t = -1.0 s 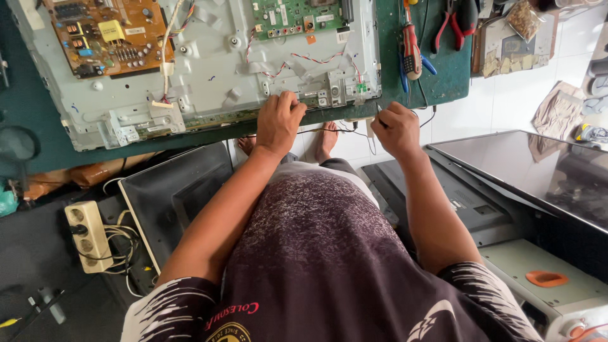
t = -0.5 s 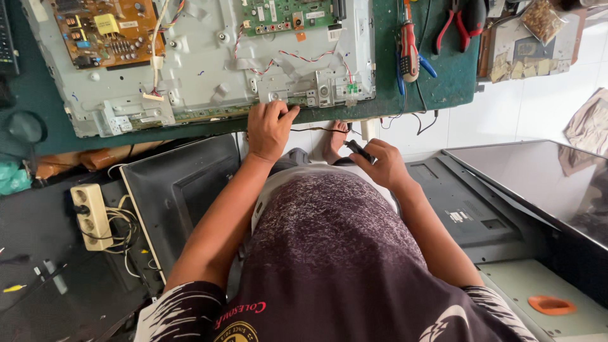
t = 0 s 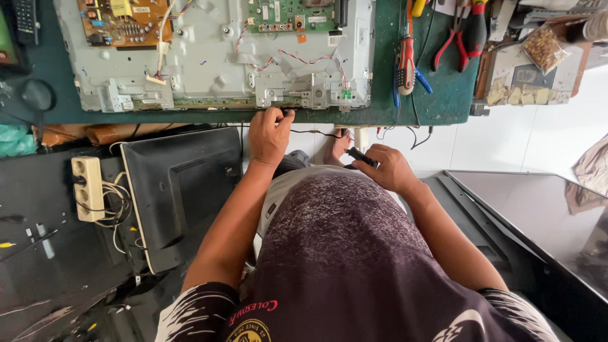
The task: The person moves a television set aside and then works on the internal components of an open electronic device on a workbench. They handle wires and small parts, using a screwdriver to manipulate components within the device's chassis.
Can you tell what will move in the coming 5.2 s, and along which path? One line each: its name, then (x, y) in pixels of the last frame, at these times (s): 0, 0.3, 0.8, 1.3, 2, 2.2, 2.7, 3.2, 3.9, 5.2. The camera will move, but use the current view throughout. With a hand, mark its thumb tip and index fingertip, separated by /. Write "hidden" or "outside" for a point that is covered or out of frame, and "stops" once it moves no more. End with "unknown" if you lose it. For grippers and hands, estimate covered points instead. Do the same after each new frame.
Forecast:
open flat-screen TV with exposed circuit boards: (217, 21) (217, 21) (217, 21) (217, 21) (217, 21) (217, 21) (217, 21) (217, 21) (217, 21) (202, 24)
left hand: (289, 113)/(290, 118) (293, 119)/(293, 112) (301, 129)/(302, 120) (263, 163)/(262, 154) (101, 107)/(98, 101) (89, 104)/(98, 99) (95, 87)/(92, 82) (69, 100)/(63, 98) (152, 141)/(141, 137) (81, 117)/(89, 110)
right hand: (355, 163)/(369, 166) (355, 166)/(368, 168) (361, 150)/(362, 147) (345, 140)/(336, 137) (348, 123)/(354, 112) (346, 110)/(341, 116) (321, 154)/(341, 140) (361, 152)/(355, 150) (384, 139)/(387, 133) (381, 92)/(378, 99)

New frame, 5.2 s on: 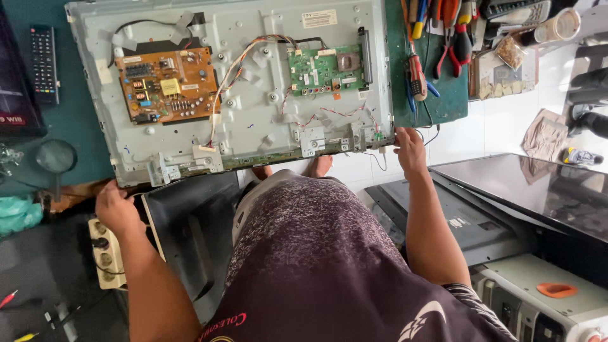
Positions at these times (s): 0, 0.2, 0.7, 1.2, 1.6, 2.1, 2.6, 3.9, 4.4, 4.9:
open flat-screen TV with exposed circuit boards: (239, 87) (245, 94) (260, 123) (246, 111) (250, 115) (246, 90) (253, 94) (268, 79) stops
left hand: (110, 187)/(115, 179) (116, 179)/(124, 171) (135, 187)/(123, 170) (108, 168)/(101, 160) (105, 175)/(95, 173) (110, 189)/(115, 183) (114, 197)/(114, 203) (272, 183)/(270, 178) unknown
right hand: (401, 128)/(395, 134) (394, 135)/(388, 141) (394, 142)/(391, 135) (380, 146)/(385, 136) (386, 143)/(392, 128) (384, 154)/(389, 134) (388, 151)/(399, 136) (414, 72)/(420, 64) outside outside

